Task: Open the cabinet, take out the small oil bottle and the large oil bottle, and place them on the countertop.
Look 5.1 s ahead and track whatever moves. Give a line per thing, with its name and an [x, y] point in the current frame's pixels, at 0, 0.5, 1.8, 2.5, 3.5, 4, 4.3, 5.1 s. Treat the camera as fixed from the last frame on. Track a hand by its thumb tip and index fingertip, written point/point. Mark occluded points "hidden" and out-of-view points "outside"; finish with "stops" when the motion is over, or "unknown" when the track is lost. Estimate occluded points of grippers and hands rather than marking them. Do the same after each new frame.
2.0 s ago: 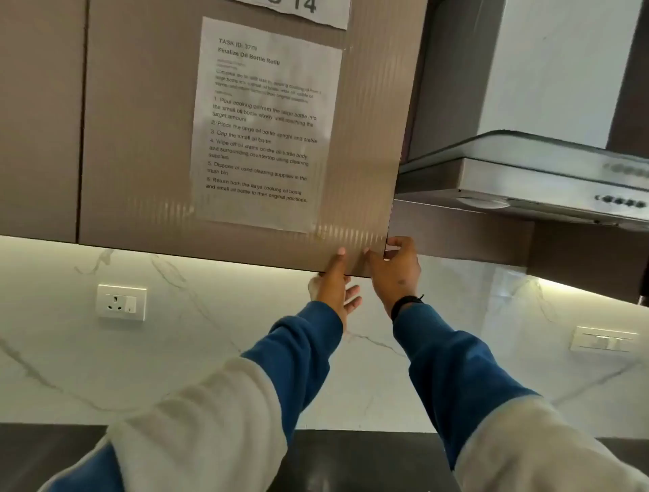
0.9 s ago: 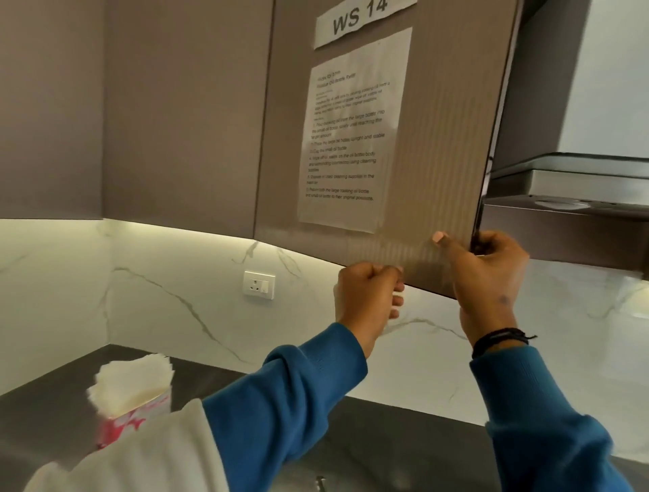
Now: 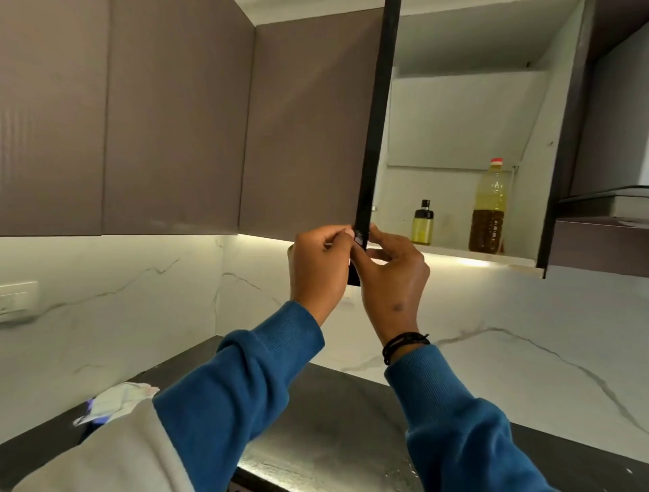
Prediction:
brown cabinet door with paper notices: [379, 101] [342, 107] [278, 126] stops
small glass oil bottle: [422, 229] [422, 229] [422, 229] [422, 229] [424, 226] [429, 251] [420, 308] [386, 421]
black cap with yellow brush: [425, 206] [425, 206] [425, 206] [425, 206] [425, 206] [432, 222] [420, 282] [386, 403]
left hand: [342, 228]/[353, 226] [264, 229]/[270, 220] [427, 239]/[440, 229] [424, 224]/[409, 210] [429, 223]/[424, 220] [431, 249]/[424, 240] [425, 312]/[415, 299] [395, 436]/[386, 417]
right hand: [352, 239]/[369, 224] [277, 240]/[293, 223] [432, 247]/[441, 229] [448, 236]/[455, 223] [423, 228]/[431, 230] [428, 254]/[434, 243] [419, 314]/[425, 299] [394, 438]/[391, 416]

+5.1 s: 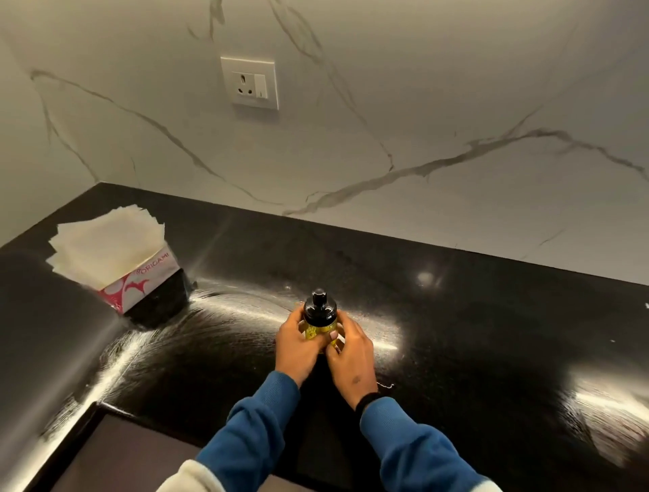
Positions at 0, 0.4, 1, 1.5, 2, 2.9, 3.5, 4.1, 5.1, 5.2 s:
large plastic oil bottle: outside outside outside outside outside hidden hidden [458, 289] [422, 334] [423, 334]
red bottle cap: hidden hidden hidden hidden hidden hidden hidden [517, 174] [447, 283] [448, 283]
left hand: [336, 338]/[324, 312] [330, 340]/[318, 311] [343, 304]/[331, 285] outside outside unknown
right hand: [333, 344]/[332, 310] [330, 345]/[330, 316] [362, 287]/[362, 273] outside unknown

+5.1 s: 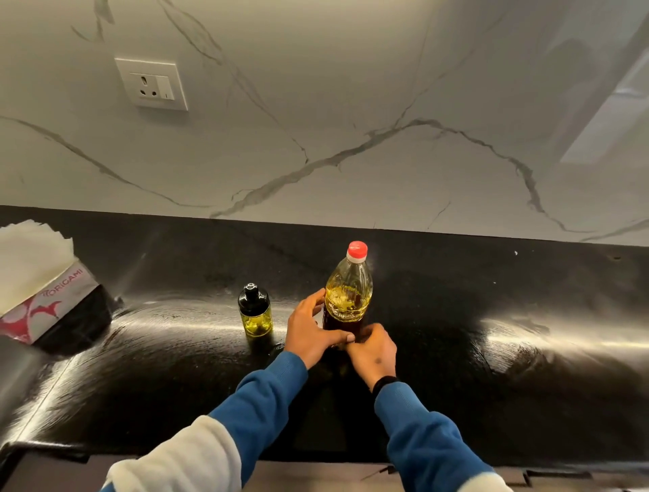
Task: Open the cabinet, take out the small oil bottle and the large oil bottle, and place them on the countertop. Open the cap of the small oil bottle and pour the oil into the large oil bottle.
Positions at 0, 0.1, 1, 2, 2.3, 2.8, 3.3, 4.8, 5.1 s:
right hand: [342, 341]/[358, 337] [343, 338]/[348, 347] unknown

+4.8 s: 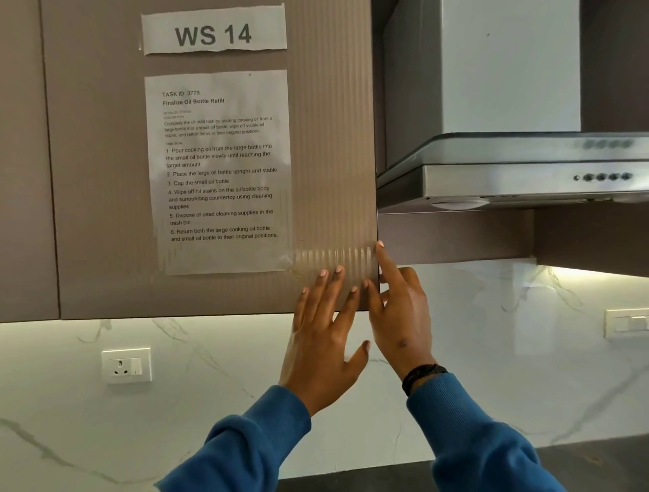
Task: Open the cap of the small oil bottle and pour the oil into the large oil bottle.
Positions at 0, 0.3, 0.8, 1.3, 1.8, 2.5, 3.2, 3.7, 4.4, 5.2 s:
brown cabinet door with paper notices: [213, 137] [212, 140] [212, 144] [213, 150] [184, 299] stops
left hand: [371, 335]/[353, 283] [367, 338]/[351, 282] [359, 340]/[345, 282] [356, 341]/[344, 286] [280, 437]/[266, 374] outside outside outside outside outside
right hand: [366, 279]/[383, 245] [364, 284]/[377, 252] [356, 293]/[372, 259] [351, 298]/[368, 266] [262, 397]/[269, 375] outside outside outside outside outside

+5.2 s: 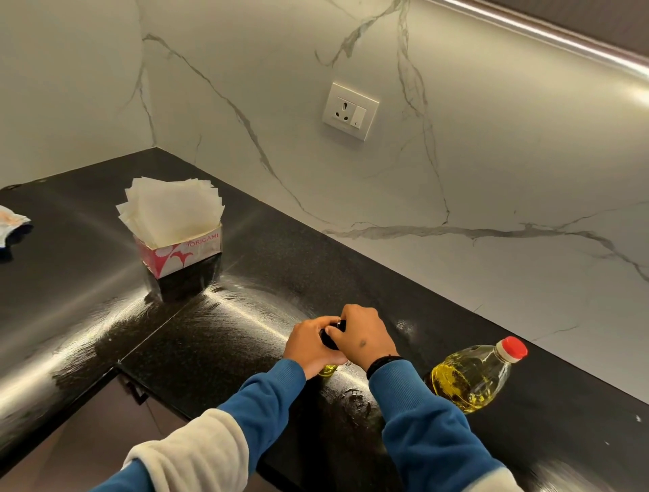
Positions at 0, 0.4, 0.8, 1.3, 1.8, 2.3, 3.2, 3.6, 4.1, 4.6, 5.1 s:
black cap with yellow brush: [336, 331] [347, 323] [365, 319] [382, 326] [386, 330] [380, 335] [392, 341] [395, 345] [386, 351] [392, 353] [400, 366]
right hand: [330, 324]/[343, 323] [337, 315]/[349, 320] [358, 307]/[368, 314] [375, 311]/[386, 323] [381, 314]/[391, 326] [376, 328]/[372, 318] [390, 324]/[406, 358] [394, 329]/[403, 356] [389, 355]/[382, 333] [398, 359]/[390, 337] [403, 366]/[403, 350]

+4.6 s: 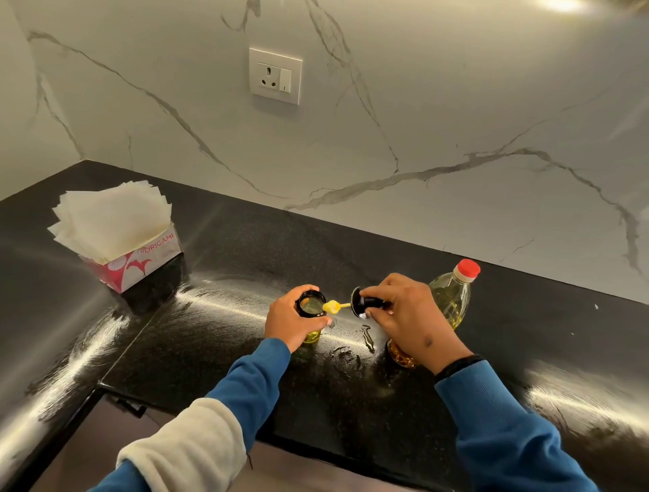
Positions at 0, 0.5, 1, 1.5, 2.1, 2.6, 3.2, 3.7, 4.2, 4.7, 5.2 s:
black cap with yellow brush: [361, 302] [371, 312] [378, 319] [353, 349] [353, 347] [355, 348] [375, 333] [375, 333] [375, 333] [375, 333] hidden
large plastic oil bottle: [445, 302] [445, 302] [445, 302] [445, 302] [445, 302] [445, 302] [445, 302] [445, 302] [447, 323] [455, 324] [460, 325]
left hand: [333, 323]/[318, 293] [331, 321]/[316, 290] [322, 307]/[308, 285] [344, 350]/[344, 340] [342, 346]/[342, 336] [339, 335]/[341, 334] [364, 315]/[372, 322] [468, 283]/[457, 259] [442, 279]/[474, 285] [471, 285]/[473, 293] [482, 280]/[478, 291]
right hand: [368, 306]/[357, 289] [374, 311]/[372, 297] [380, 325]/[387, 328] [345, 355]/[355, 362] [351, 351]/[359, 355] [356, 345]/[366, 349] [373, 325]/[381, 321] [484, 247]/[491, 243] [449, 256]/[469, 263] [453, 265]/[453, 260] [452, 261]/[461, 260]

